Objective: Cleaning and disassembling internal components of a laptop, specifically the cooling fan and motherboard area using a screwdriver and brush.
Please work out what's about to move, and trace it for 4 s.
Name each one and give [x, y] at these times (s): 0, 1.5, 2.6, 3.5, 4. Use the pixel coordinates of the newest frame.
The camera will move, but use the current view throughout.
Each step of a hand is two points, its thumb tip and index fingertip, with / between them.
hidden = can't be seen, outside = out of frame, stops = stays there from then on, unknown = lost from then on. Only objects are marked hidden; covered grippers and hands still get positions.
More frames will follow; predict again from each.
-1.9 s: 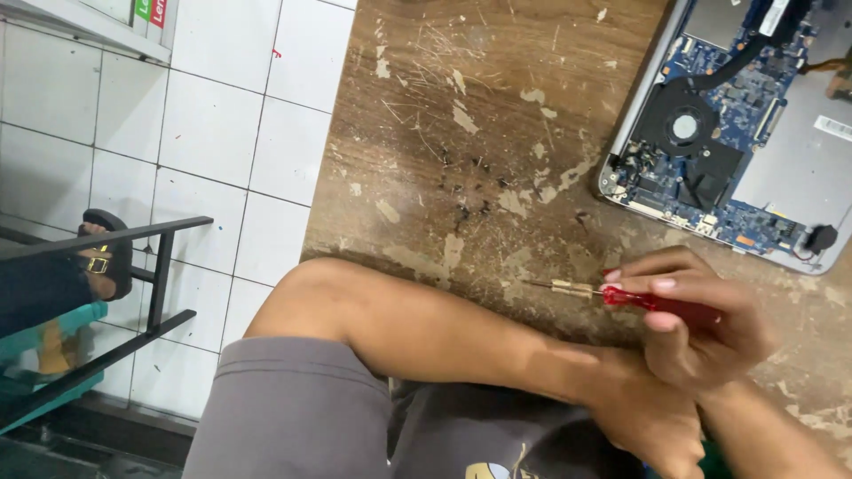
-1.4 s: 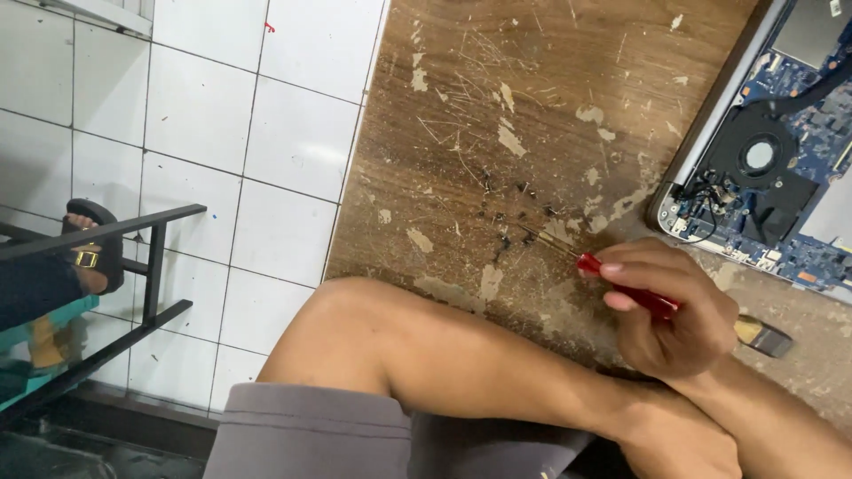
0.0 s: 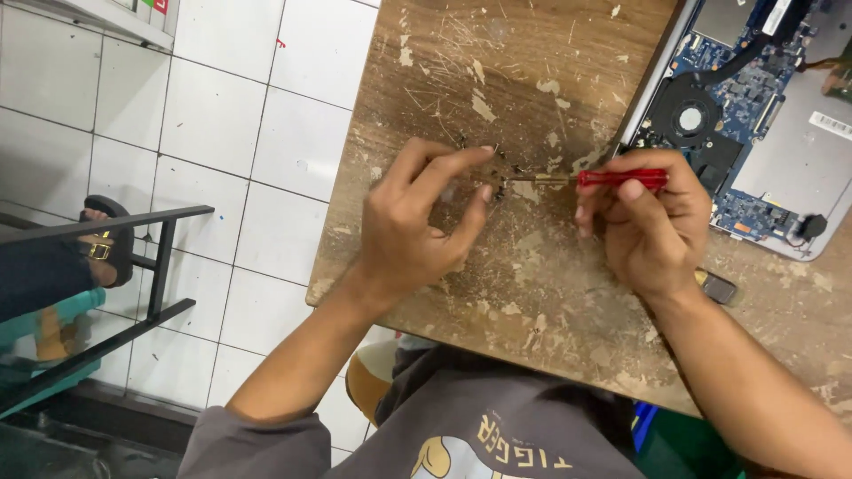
red-handled screwdriver: [595, 178] [594, 174] [596, 196] [593, 187] [589, 188]
left hand: [489, 182]/[487, 155] [510, 187]/[509, 176] [507, 196]/[504, 184] [514, 197]/[504, 174] [514, 188]/[505, 182]
right hand: [627, 185]/[615, 171] [623, 182]/[613, 167] [629, 203]/[618, 190] [628, 195]/[615, 181] [620, 197]/[610, 184]

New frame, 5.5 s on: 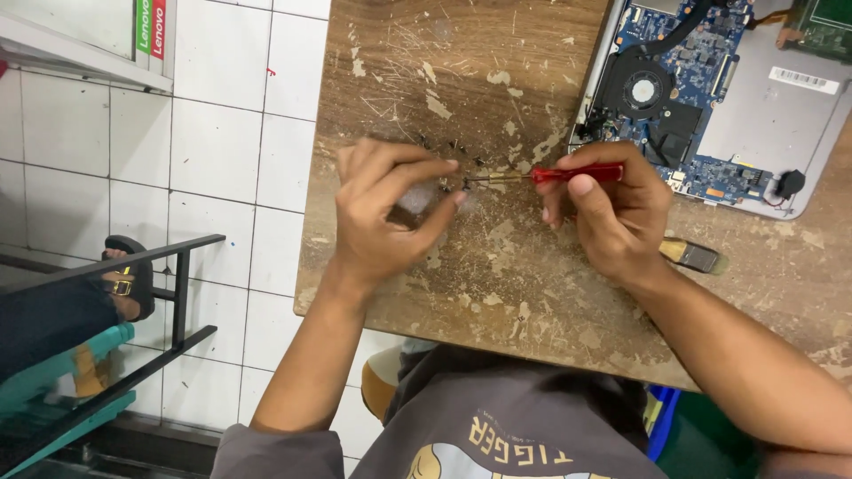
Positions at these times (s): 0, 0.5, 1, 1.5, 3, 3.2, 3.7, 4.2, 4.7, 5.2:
red-handled screwdriver: [549, 174] [545, 177] [547, 182] [836, 169] [806, 203] [825, 206] [827, 214] [802, 221] [814, 211] [828, 209]
left hand: [462, 189]/[450, 172] [466, 188]/[461, 181] [475, 197]/[467, 190] [496, 231]/[482, 221] [732, 204]/[749, 189] [734, 204]/[742, 191] [749, 212]/[754, 194] [747, 214]/[743, 197] [749, 215]/[750, 195] [740, 216]/[746, 195]
right hand: [577, 178]/[564, 166] [573, 178]/[558, 167] [556, 185]/[555, 167] [837, 184]/[843, 159] [764, 216]/outside [781, 219]/outside [771, 221]/outside [784, 228]/[838, 218] [778, 220]/outside [794, 215]/outside

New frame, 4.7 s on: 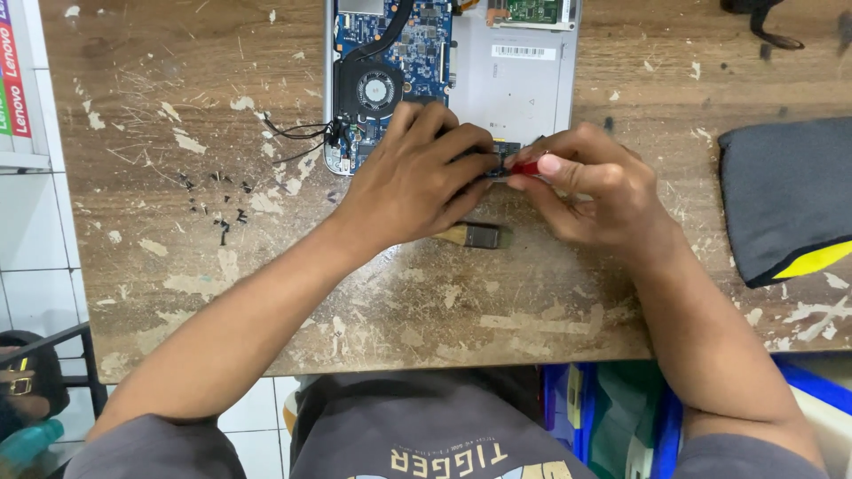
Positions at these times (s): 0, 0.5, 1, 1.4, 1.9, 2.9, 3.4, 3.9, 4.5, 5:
red-handled screwdriver: [523, 168] [526, 163] [518, 161] [522, 162] [523, 164] [534, 153] [521, 167] [533, 157] [526, 160] [559, 139]
right hand: [517, 181]/[547, 163] [523, 174]/[548, 152] [519, 173]/[534, 148] [524, 174]/[545, 157] [515, 167]/[530, 147] [527, 168]/[546, 133] [510, 173]/[527, 151] [523, 167]/[543, 142] [515, 162]/[535, 145] [542, 147]/[589, 104]

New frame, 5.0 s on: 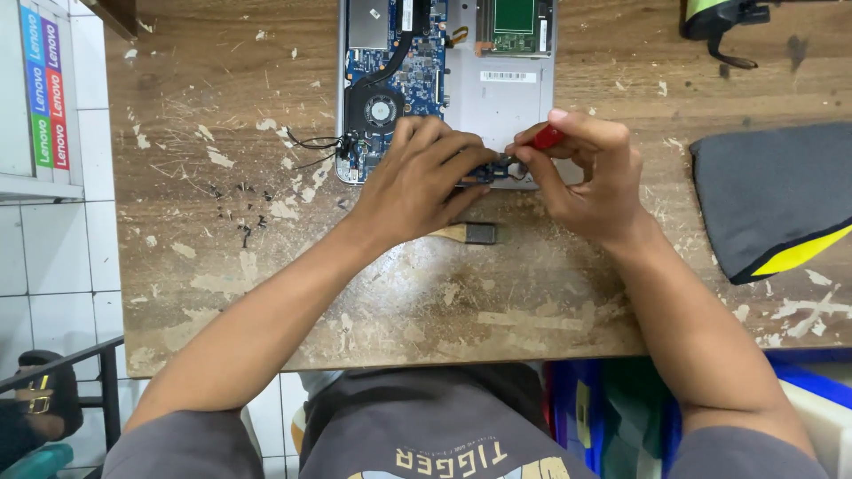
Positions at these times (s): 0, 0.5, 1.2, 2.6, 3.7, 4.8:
red-handled screwdriver: [537, 144] [533, 151] [528, 157] [546, 189] [550, 186] [560, 122]
opened silver laptop with exposed motherboard: [446, 82] [446, 82] [446, 82] [487, 118] [490, 124] [487, 126]
thin black laptop wires: [318, 145] [318, 145] hidden [395, 187] [398, 198] [423, 206]
left hand: [488, 187]/[491, 160] [482, 189]/[492, 144] [346, 134]/[349, 139] [383, 189]/[389, 196] [411, 207]/[399, 153] [420, 211]/[419, 160]
right hand: [523, 152]/[558, 112] [520, 159]/[551, 121] [515, 166]/[543, 137] [512, 192]/[520, 161] [516, 176]/[529, 164] [537, 126]/[545, 97]

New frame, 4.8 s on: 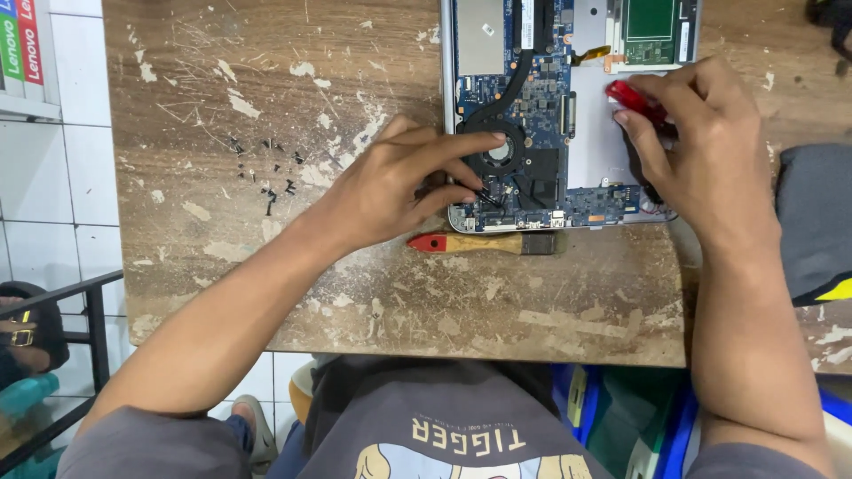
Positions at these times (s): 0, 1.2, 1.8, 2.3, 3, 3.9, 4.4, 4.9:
thin black laptop wires: [487, 197] [483, 201] [479, 201] [480, 196] [471, 180] [465, 190] stops
left hand: [475, 198]/[493, 143] [457, 203]/[491, 146] [457, 204]/[459, 198] [469, 209]/[460, 191] [464, 190]/[468, 166] [458, 209]/[485, 148] [453, 208]/[485, 143] [465, 206]/[486, 136]
right hand: [622, 113]/[641, 79] [493, 218]/[503, 211] [495, 218]/[492, 208] [495, 207]/[496, 194] [481, 183]/[487, 172] [485, 200]/[478, 187] [469, 185]/[466, 178] [474, 188]/[468, 180]

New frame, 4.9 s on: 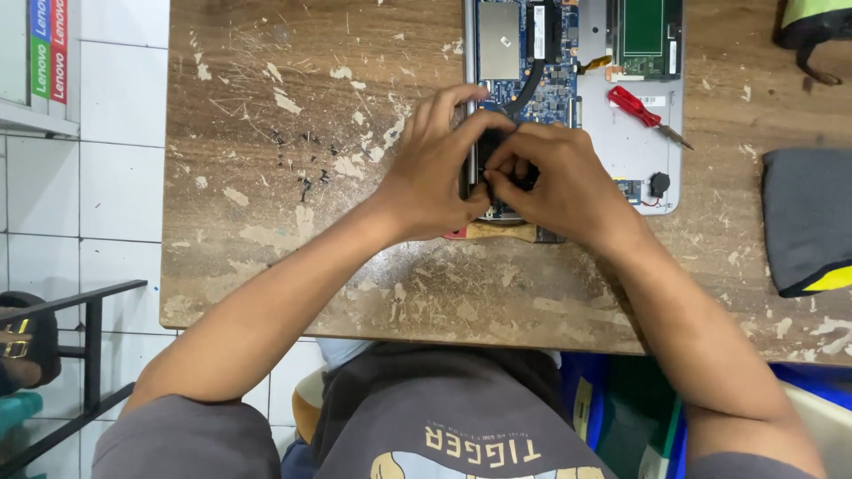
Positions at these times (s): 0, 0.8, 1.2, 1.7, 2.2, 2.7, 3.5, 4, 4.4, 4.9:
thin black laptop wires: [483, 177] [484, 167] [484, 163] [484, 159] [484, 155] [482, 156] [480, 158] [484, 164] stops
left hand: [485, 196]/[507, 130] [486, 192]/[485, 138] [485, 181]/[482, 135] [485, 170]/[482, 129] [479, 164]/[476, 133] [476, 154]/[477, 135] [476, 163]/[500, 118] [472, 162]/[511, 89] [478, 157]/[512, 102] [479, 161]/[514, 108]
right hand: [495, 177]/[490, 170] [497, 170]/[489, 158] [483, 162]/[482, 157] [478, 153]/[480, 149] [489, 152]/[484, 139] [495, 163]/[490, 152] [489, 170]/[487, 153] [487, 177]/[490, 172] [490, 182]/[493, 173] [496, 176]/[487, 161]

